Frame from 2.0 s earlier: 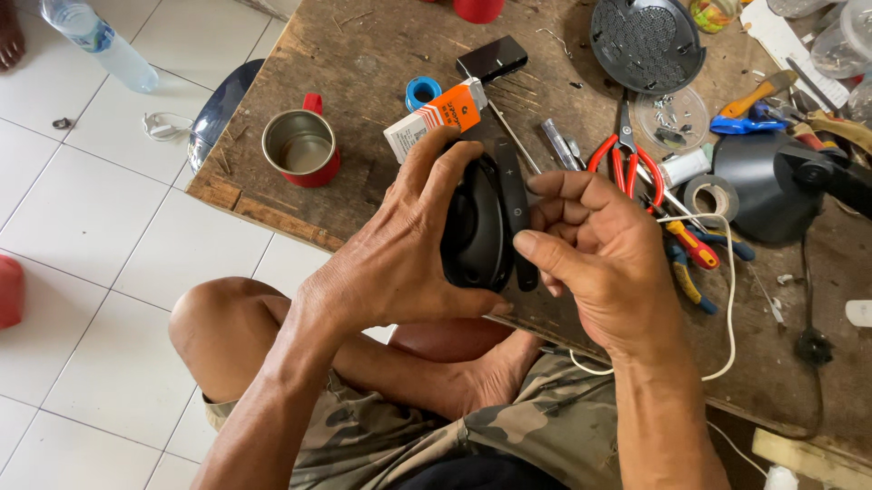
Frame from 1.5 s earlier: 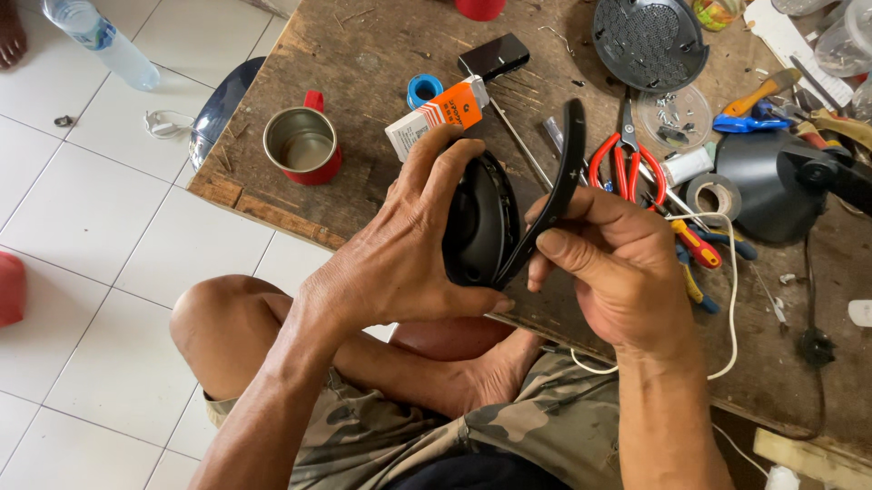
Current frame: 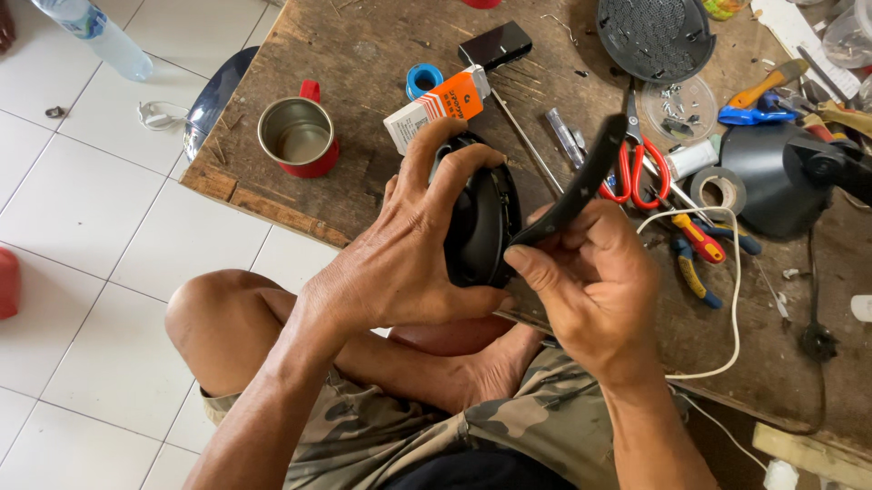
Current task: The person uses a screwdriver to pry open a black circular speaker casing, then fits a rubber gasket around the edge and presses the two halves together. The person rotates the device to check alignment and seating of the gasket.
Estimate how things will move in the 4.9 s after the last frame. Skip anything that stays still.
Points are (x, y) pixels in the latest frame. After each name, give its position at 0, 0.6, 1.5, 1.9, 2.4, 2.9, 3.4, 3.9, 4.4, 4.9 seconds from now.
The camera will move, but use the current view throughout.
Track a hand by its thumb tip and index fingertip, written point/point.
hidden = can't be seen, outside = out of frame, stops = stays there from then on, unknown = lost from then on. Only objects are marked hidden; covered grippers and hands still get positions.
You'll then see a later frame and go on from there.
black rubber gasket strip with button marks: (572, 201) (531, 195) (504, 198) (503, 197) (500, 197) (501, 201) (507, 208) (505, 209) (511, 209) (509, 228)
left hand: (496, 295)/(494, 163) (501, 301)/(496, 161) (517, 316)/(487, 151) (516, 307)/(483, 153) (513, 307)/(482, 156) (512, 299)/(472, 152) (515, 313)/(484, 145) (516, 299)/(484, 138) (506, 311)/(455, 130) (508, 308)/(460, 129)
right hand: (512, 252)/(540, 230) (509, 255)/(533, 213) (512, 259)/(518, 209) (508, 262)/(509, 207) (507, 257)/(500, 192) (501, 253)/(498, 192) (523, 245)/(504, 184) (490, 258)/(506, 173) (516, 276)/(515, 203) (488, 181)/(497, 126)

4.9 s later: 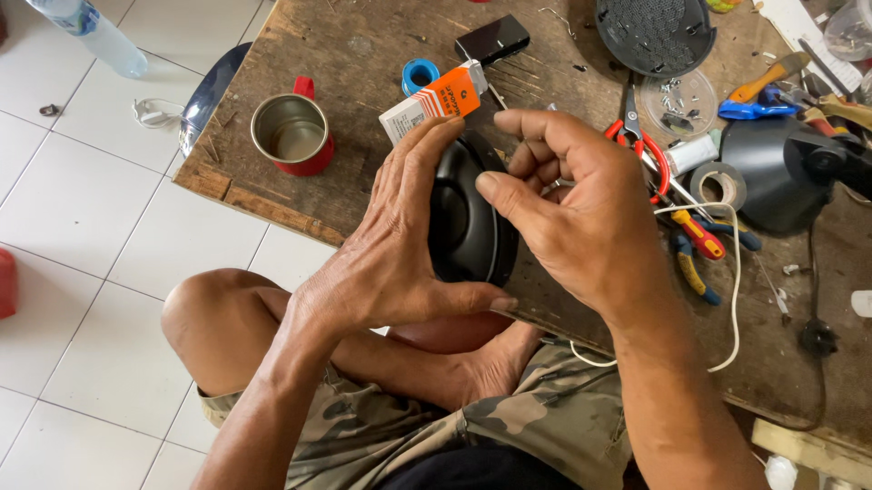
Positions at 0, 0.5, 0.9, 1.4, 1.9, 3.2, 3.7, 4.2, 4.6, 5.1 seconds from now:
black rubber gasket strip with button marks: (505, 225) (505, 188) (647, 164) (576, 210) (531, 194) (532, 190) (519, 194) (516, 198) (507, 192) (498, 192)
left hand: (505, 306)/(455, 124) (507, 316)/(461, 127) (506, 313)/(491, 153) (512, 312)/(491, 155) (511, 314)/(488, 156) (511, 316)/(491, 156) (510, 314)/(490, 158) (511, 310)/(490, 158) (511, 286)/(489, 155) (513, 290)/(475, 141)
right hand: (484, 178)/(493, 122) (506, 184)/(492, 144) (654, 175)/(641, 153) (581, 218)/(571, 194) (531, 200)/(535, 171) (527, 199)/(529, 170) (514, 206)/(525, 189) (512, 210)/(522, 185) (507, 212)/(512, 167) (506, 221)/(501, 154)

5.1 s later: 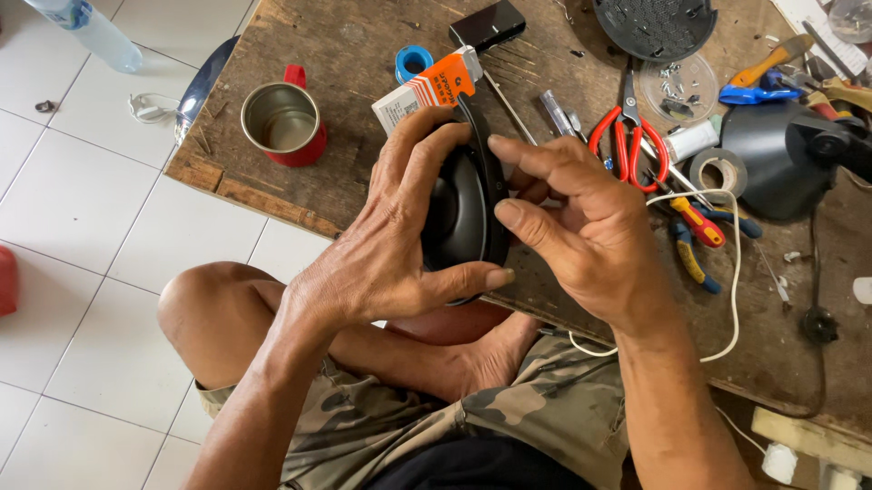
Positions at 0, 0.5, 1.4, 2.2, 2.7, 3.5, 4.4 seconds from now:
black rubber gasket strip with button marks: (493, 181) (493, 188) (496, 196) (491, 193) (490, 192) (474, 177) (474, 203)
left hand: (507, 280)/(469, 129) (501, 282)/(446, 118) (509, 286)/(486, 124) (509, 278)/(496, 150) (499, 208)/(500, 152) (486, 193)/(492, 143) (461, 169)/(460, 128)
right hand: (501, 211)/(496, 142) (500, 209)/(485, 150) (504, 204)/(490, 150) (505, 216)/(505, 187) (515, 243)/(510, 201) (489, 267)/(495, 248) (422, 283)/(484, 197)

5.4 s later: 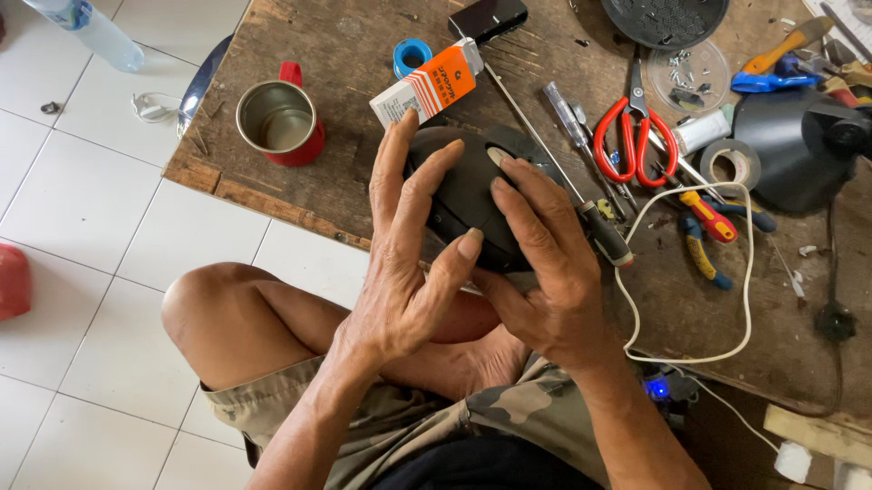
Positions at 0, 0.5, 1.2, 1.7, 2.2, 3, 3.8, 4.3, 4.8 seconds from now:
black round speaker: (480, 197) (501, 204) (508, 197) (510, 194) (537, 185) (556, 179) (556, 179) (539, 188) (542, 196)
black rubber gasket strip with button marks: (456, 229) (514, 238) (541, 237) (547, 231) (536, 196) (559, 178) (562, 171) (537, 186) (538, 196)
left hand: (470, 240)/(455, 151) (495, 243)/(515, 204) (509, 245)/(528, 226) (515, 219)/(529, 215) (511, 205)/(518, 161) (525, 182)/(543, 159) (532, 179)/(547, 133) (493, 174)/(514, 131) (502, 203)/(509, 141)
right hand: (469, 258)/(497, 188) (505, 272)/(527, 178) (508, 268)/(534, 164) (516, 258)/(530, 168) (576, 221)/(585, 195) (601, 181)/(587, 170) (604, 187)/(591, 147) (565, 228)/(576, 168) (573, 246)/(566, 194)

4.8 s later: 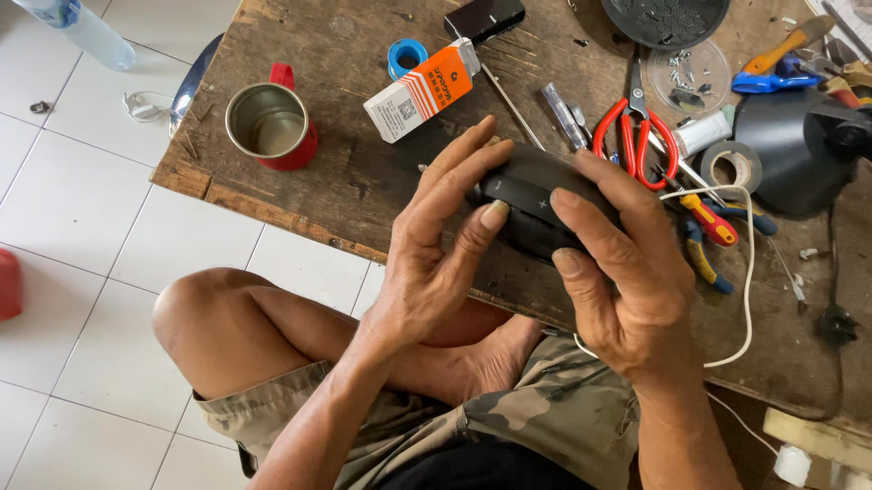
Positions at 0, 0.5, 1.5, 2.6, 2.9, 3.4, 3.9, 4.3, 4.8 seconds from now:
black round speaker: (538, 201) (557, 208) (606, 223) (609, 233) (608, 233) (590, 225) (597, 222) (582, 222) (532, 203)
black rubber gasket strip with button marks: (534, 201) (551, 190) (606, 210) (619, 233) (613, 255) (611, 262) (606, 247) (597, 254) (528, 220)
left hand: (498, 209)/(504, 144) (516, 198)/(538, 132) (582, 219)/(609, 171) (593, 231)/(603, 189) (579, 242)/(600, 208) (585, 265)/(603, 245) (552, 241)/(575, 217) (557, 223)/(568, 197) (497, 145)/(510, 109)
right hand: (571, 252)/(563, 199) (597, 241)/(580, 187) (635, 229)/(626, 204) (620, 243)/(650, 209) (635, 275)/(656, 252) (619, 281)/(628, 252) (642, 277)/(657, 227) (612, 278)/(614, 230) (520, 287)/(581, 191)

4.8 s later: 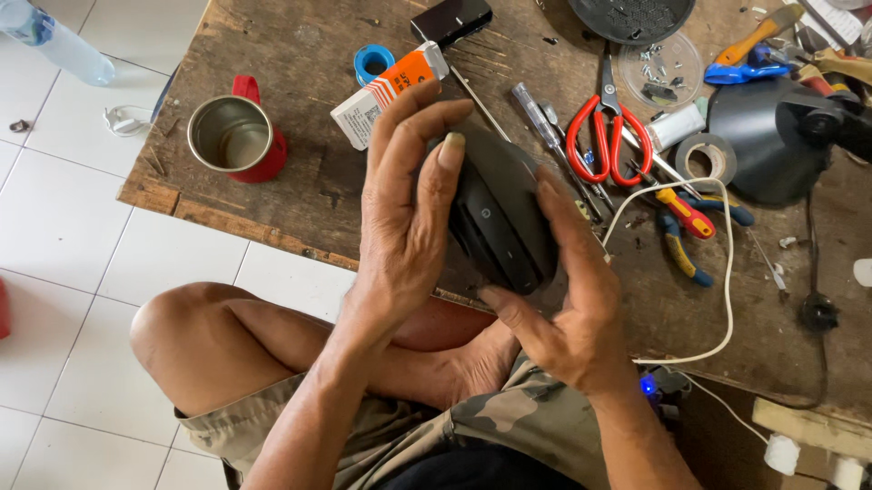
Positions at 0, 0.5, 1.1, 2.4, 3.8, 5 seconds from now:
black round speaker: (493, 204) (506, 186) (509, 178) (515, 169) (515, 155) (500, 176)
black rubber gasket strip with button marks: (490, 222) (511, 186) (516, 165) (522, 173) (505, 120) (497, 161)
left hand: (449, 148)/(464, 111) (527, 238)/(496, 124) (528, 237)/(511, 111) (515, 258)/(532, 110) (511, 221)/(545, 173) (501, 212)/(480, 88)
right hand: (489, 289)/(544, 190) (496, 267)/(567, 179) (505, 263)/(567, 182) (522, 263)/(561, 184) (526, 233)/(553, 162) (503, 277)/(556, 200)

